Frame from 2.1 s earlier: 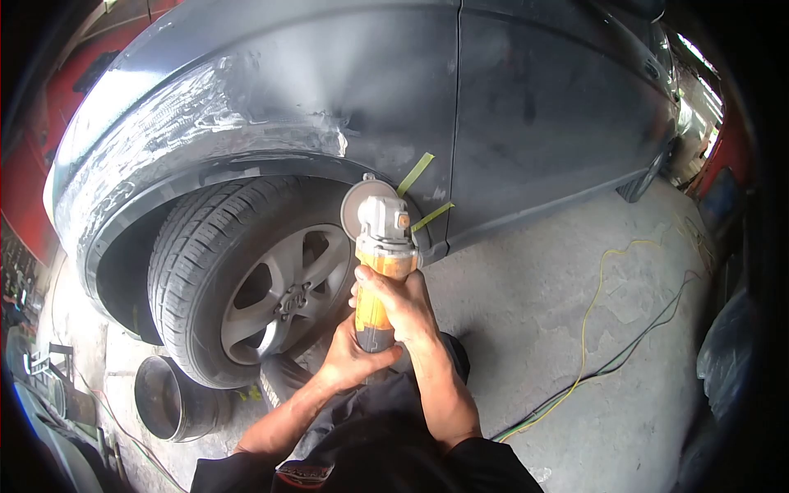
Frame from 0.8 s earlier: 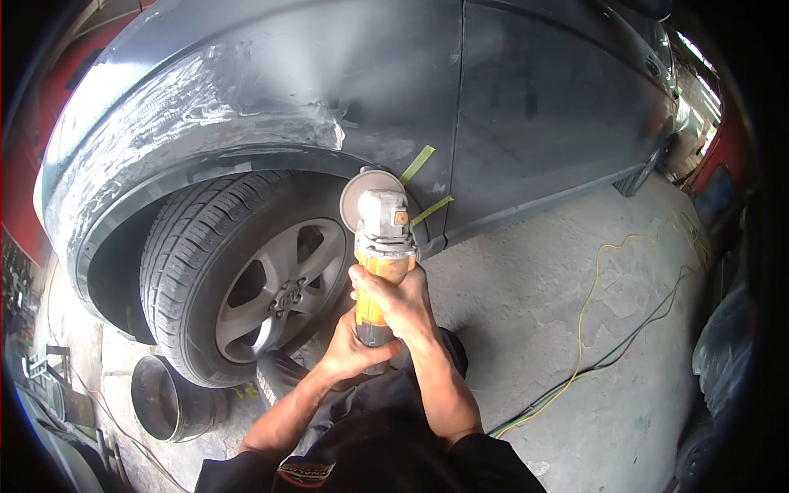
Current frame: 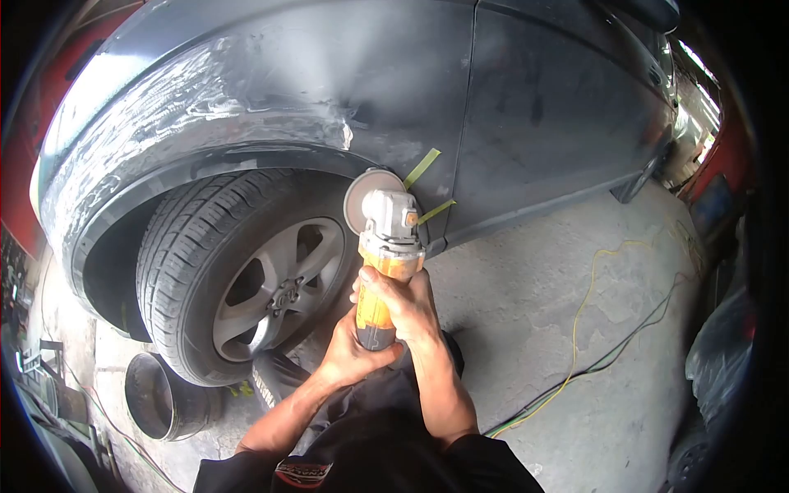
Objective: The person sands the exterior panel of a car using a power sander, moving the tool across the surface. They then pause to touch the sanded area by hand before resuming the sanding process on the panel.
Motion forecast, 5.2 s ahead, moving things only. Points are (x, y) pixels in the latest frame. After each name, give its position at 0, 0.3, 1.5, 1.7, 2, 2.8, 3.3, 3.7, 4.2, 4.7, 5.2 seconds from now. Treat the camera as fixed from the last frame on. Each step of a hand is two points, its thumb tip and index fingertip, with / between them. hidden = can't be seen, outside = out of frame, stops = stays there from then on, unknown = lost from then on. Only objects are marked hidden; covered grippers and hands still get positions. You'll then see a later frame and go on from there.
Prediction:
orange and silver angle grinder with sanding disc: (390, 249) (390, 251) (253, 302) (183, 312) (125, 311) (107, 301) (104, 302) (111, 299) (172, 334) (208, 322) (231, 326)
left hand: (399, 349)/(392, 318) (399, 349)/(389, 319) (312, 382)/(299, 351) (255, 386)/(244, 365) (194, 384)/(188, 350) (163, 370)/(158, 339) (158, 370)/(153, 342) (164, 371)/(156, 338) (235, 395)/(213, 347) (277, 376)/(240, 328) (292, 365)/(255, 328)
right hand: (364, 274)/(364, 261) (368, 273)/(363, 256) (235, 340)/(244, 322) (176, 359)/(186, 329) (121, 353)/(134, 324) (102, 340)/(115, 310) (97, 336)/(110, 310) (102, 338)/(115, 309) (148, 372)/(159, 333) (189, 357)/(199, 318) (217, 357)/(214, 331)

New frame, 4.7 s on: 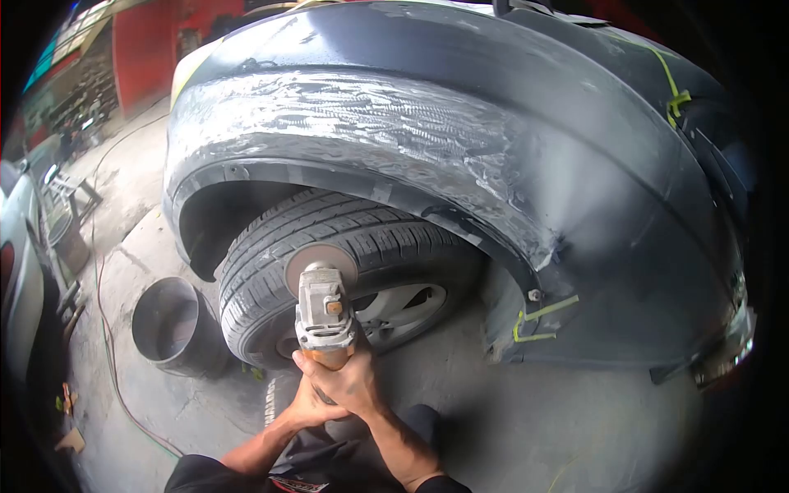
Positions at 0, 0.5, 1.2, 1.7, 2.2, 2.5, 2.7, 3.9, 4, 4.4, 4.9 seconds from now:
orange and silver angle grinder with sanding disc: (325, 333) (343, 347) (323, 308) (295, 322) (244, 269) (245, 253) (245, 248) (246, 253) (246, 248) (249, 253) (243, 255)
left hand: (357, 408)/(344, 350) (374, 405)/(357, 358) (297, 391)/(314, 363) (263, 390)/(290, 363) (233, 356)/(257, 326) (237, 346)/(259, 314) (242, 344)/(261, 315) (250, 345)/(275, 298) (251, 346)/(277, 299) (250, 346)/(274, 306) (242, 346)/(264, 312)
right hand: (298, 357)/(325, 327) (321, 369)/(330, 346) (270, 317)/(290, 313) (247, 313)/(261, 312) (200, 274)/(222, 266) (210, 264)/(233, 252) (208, 260)/(231, 245) (210, 264)/(233, 246) stops

